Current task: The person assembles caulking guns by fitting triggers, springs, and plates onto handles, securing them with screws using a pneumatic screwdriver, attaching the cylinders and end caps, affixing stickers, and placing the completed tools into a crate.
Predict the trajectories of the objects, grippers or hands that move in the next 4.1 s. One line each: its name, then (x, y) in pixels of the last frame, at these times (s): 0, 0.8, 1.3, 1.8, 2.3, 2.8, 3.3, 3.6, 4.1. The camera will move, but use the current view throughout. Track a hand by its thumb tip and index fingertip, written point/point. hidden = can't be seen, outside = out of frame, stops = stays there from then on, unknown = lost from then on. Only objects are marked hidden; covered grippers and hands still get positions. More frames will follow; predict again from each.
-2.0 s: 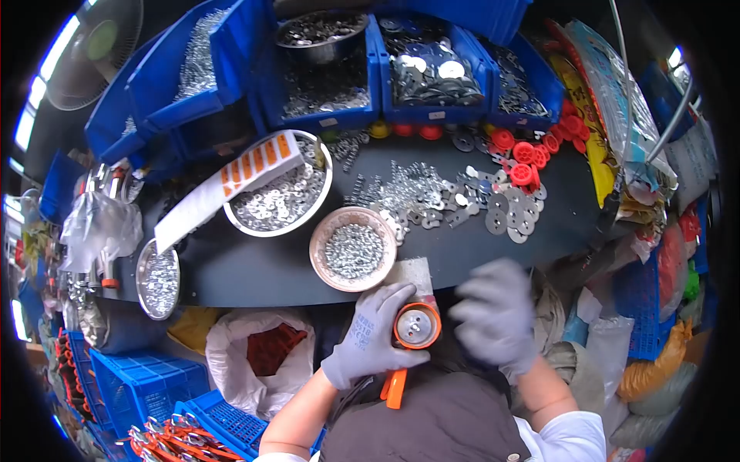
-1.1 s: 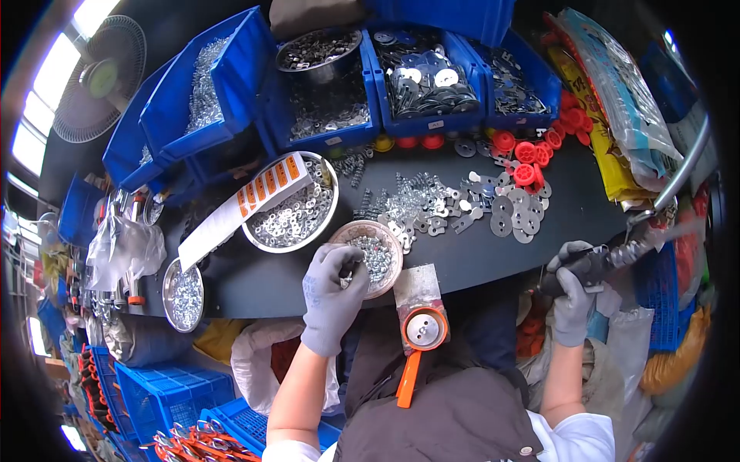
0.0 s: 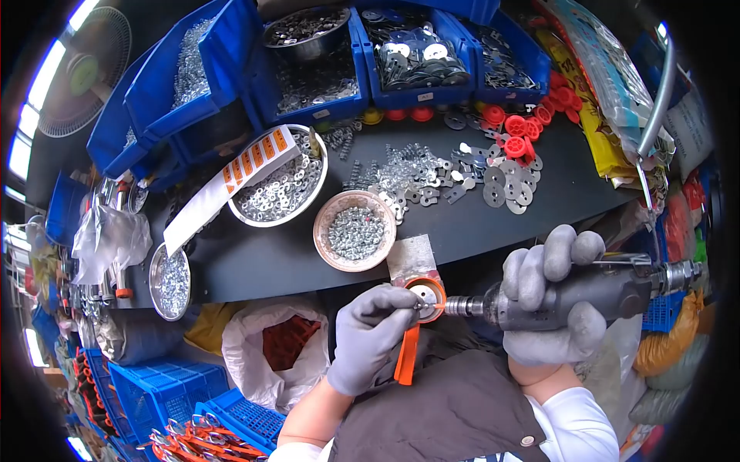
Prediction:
orange caulking gun handle: (420, 319) (422, 300) (420, 299) (418, 298) (417, 314) (410, 326) stops
black pneumatic screwdriver: (572, 300) (537, 264) (507, 264) (482, 283) (502, 269) (567, 329) (559, 319) (566, 332) (561, 336)
left hand: (407, 310)/(411, 302) (426, 347)/(431, 305) (425, 349)/(429, 305) (427, 349)/(429, 310) (419, 341)/(419, 318) (368, 230)/(358, 227) (359, 246)/(359, 232) (380, 290)/(386, 271) (397, 313)/(402, 300)
right hand: (587, 328)/(579, 226) (551, 281)/(552, 221) (505, 280)/(511, 228) (442, 308)/(453, 249) (441, 293)/(447, 232) (539, 340)/(556, 260) (551, 333)/(556, 245) (587, 366)/(599, 228) (579, 386)/(601, 249)

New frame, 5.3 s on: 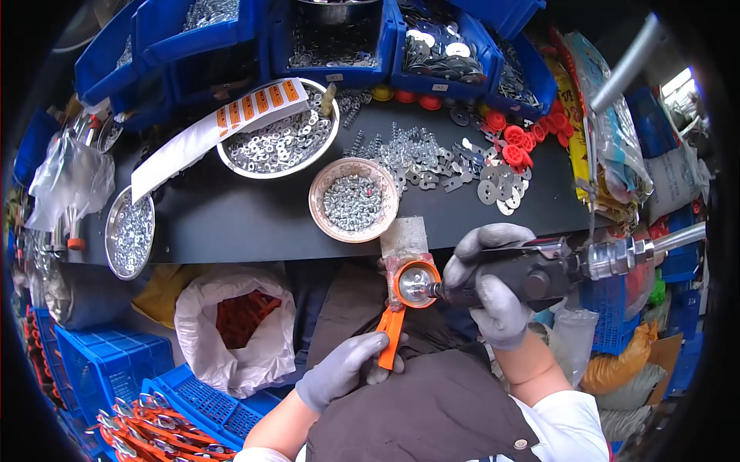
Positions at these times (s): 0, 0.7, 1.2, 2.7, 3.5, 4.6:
orange caulking gun handle: (405, 300) (402, 302) (407, 301) (421, 302) (405, 306) (405, 306)
black pneumatic screwdriver: (518, 277) (498, 283) (588, 287) hidden hidden (588, 203)
red plastic plunger disc: hidden hidden hidden (472, 213) (459, 239) (427, 292)
left hand: (384, 339)/(403, 343) (383, 340)/(407, 339) (359, 321)/(360, 305) (429, 289)/(424, 276) (130, 226)/(128, 220) (402, 308)/(432, 288)
right hand: (482, 282)/(485, 225) (437, 295)/(439, 255) (557, 291)/(575, 233) (480, 214)/(478, 194) (460, 261)/(461, 223) (440, 309)/(428, 274)

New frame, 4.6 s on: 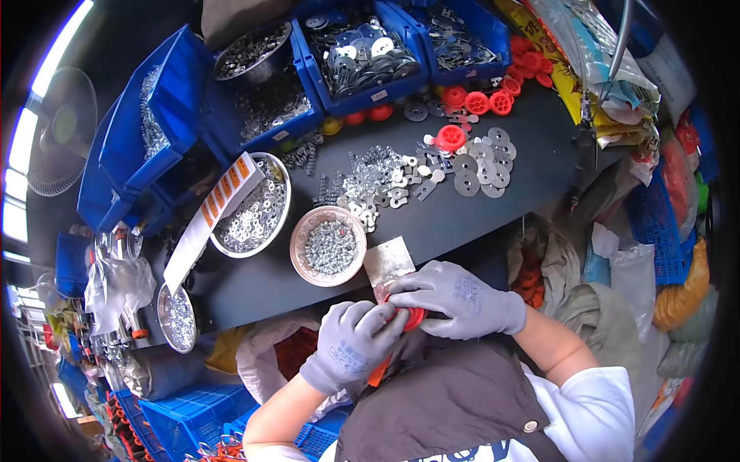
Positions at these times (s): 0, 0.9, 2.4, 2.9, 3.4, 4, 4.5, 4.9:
red plastic plunger disc: (408, 314) (402, 311) (493, 318) (473, 331) (418, 360) stops
hooked metal plunger rod: hidden hidden (438, 315) (428, 320) (412, 328) stops
left hand: (389, 333)/(406, 313) (379, 305)/(372, 292) (396, 279)/(397, 269) (395, 286)/(403, 277) (395, 317)/(397, 298) (336, 319)/(347, 306) (388, 349)/(375, 327) (428, 323)/(385, 297)
right hand: (423, 329)/(397, 302) (450, 288)/(437, 287) (391, 335)/(384, 295) (442, 346)/(437, 323) (632, 273)/(608, 222) (558, 347)/(554, 352) (623, 343)/(616, 332) (584, 380)/(589, 332)

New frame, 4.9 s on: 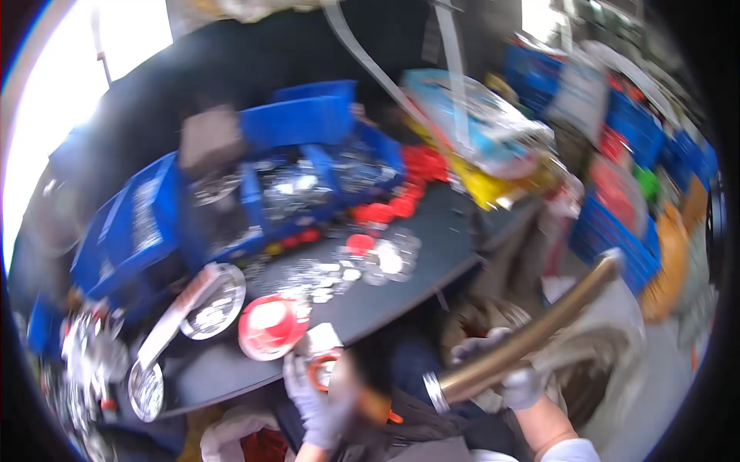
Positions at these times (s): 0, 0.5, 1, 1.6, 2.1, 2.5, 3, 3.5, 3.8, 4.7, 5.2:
orange caulking gun handle: (332, 382) (349, 385) (353, 397) (348, 389) (348, 389) (348, 389) (353, 400) (311, 422) (296, 418) (269, 448) outside
hooked metal plunger rod: (309, 347) (309, 347) hidden hidden hidden hidden hidden hidden hidden (230, 434) (203, 446)
bronze metal cylinder: (526, 337) (217, 203) (333, 253) (249, 347) (249, 347) (249, 347) (392, 209) (367, 241) (344, 346) (354, 400) (354, 412)
orange end cap: hidden hidden hidden hidden hidden hidden hidden hidden hidden (484, 309) (450, 346)
left hand: (356, 382)/(312, 359) (359, 381)/(322, 349) (354, 381)/(328, 356) (329, 448)/(331, 442) outside (327, 417)/(286, 382) (361, 388)/(326, 347) (341, 392)/(307, 347) (290, 394)/(263, 374) (277, 439)/(263, 409) (275, 461)/(257, 438)
right hand: (513, 380)/(494, 338) (234, 315)/(214, 258) (316, 381)/(308, 344) (514, 430)/(495, 438) (497, 413)/(486, 421) (376, 386)/(367, 308) (317, 364)/(304, 306) (348, 328)/(331, 309) (422, 358)/(415, 349) (488, 307)/(477, 303) (441, 352)/(427, 334)

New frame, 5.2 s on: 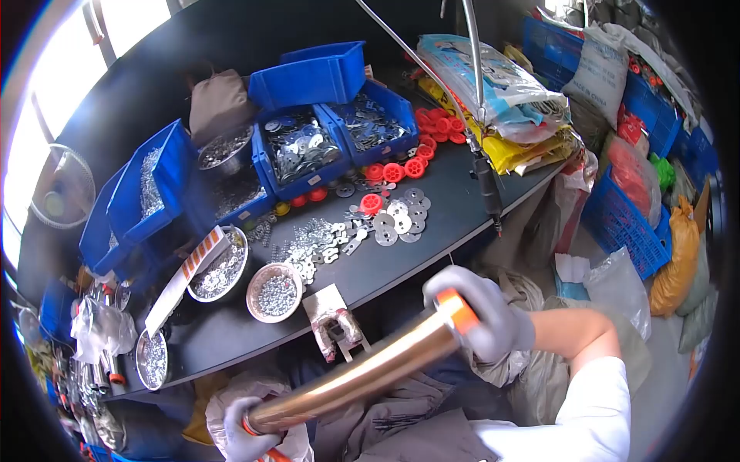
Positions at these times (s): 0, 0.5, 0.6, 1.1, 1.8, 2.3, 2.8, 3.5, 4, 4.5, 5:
orange caulking gun handle: (257, 437) (242, 424) (241, 428) (251, 433) (267, 420) (336, 394) (380, 353) (425, 345) (424, 357) (440, 362) (436, 364)
hooked metal plunger rod: (202, 414) (169, 427) (167, 426) hidden hidden (345, 398) (387, 329) hidden hidden (429, 325) hidden
bronze metal cylinder: (356, 379) (338, 362) (343, 373) (357, 392) (111, 332) (216, 384) (282, 389) (328, 385) (338, 383) (350, 387) (345, 384)
orange end cap: (458, 312) (450, 280) (466, 298) (521, 332) hidden (133, 383) (208, 417) (253, 414) (272, 413) (280, 420) (296, 413)
left hand: (275, 430)/(257, 406) (253, 413)/(229, 395) (255, 418)/(230, 398) (266, 425)/(245, 391) (235, 415)/(217, 372) (207, 395)/(217, 376) (269, 390)/(277, 370) (333, 372)/(350, 361) (327, 413)/(317, 410) (271, 419)/(268, 415) (191, 311)/(181, 299)
right hand: (448, 318)/(433, 297) (438, 317)/(441, 287) (443, 330)/(443, 292) (473, 362)/(469, 334) (342, 374)/(331, 366) (356, 363)/(345, 366) (409, 361)/(421, 348) (434, 360)/(423, 321) (412, 357)/(382, 335) (408, 360)/(392, 338) (398, 366)/(385, 343)

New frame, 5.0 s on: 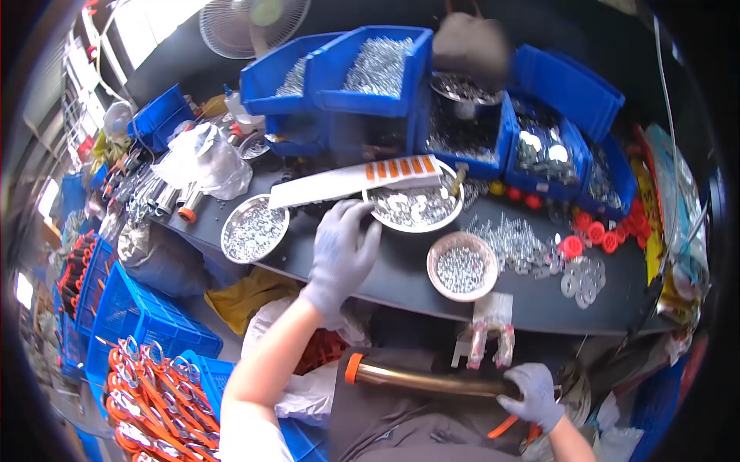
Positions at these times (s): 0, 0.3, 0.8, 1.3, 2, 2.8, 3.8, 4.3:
orange caulking gun handle: (515, 418) (533, 402) stops
bronze metal cylinder: (434, 382) (366, 363) (366, 363) (366, 363) (366, 363) (366, 363) (431, 383) (439, 383)
orange and yellow sticker: hidden hidden (376, 175) (377, 178) (380, 184) (424, 319) (447, 389) (446, 389)
left hand: (372, 226)/(367, 205) (365, 173)/(355, 165) (365, 160)/(367, 162) (368, 162)/(369, 164) (368, 162)/(368, 166) (424, 316)/(434, 305) (414, 411)/(423, 395) (421, 407)/(439, 389)
right hand: (500, 403)/(509, 377) (490, 368)/(489, 354) (381, 167)/(379, 157) (385, 171)/(382, 160) (384, 171)/(385, 165) (458, 333)/(485, 274) (464, 390)/(467, 391) (464, 391)/(473, 391)

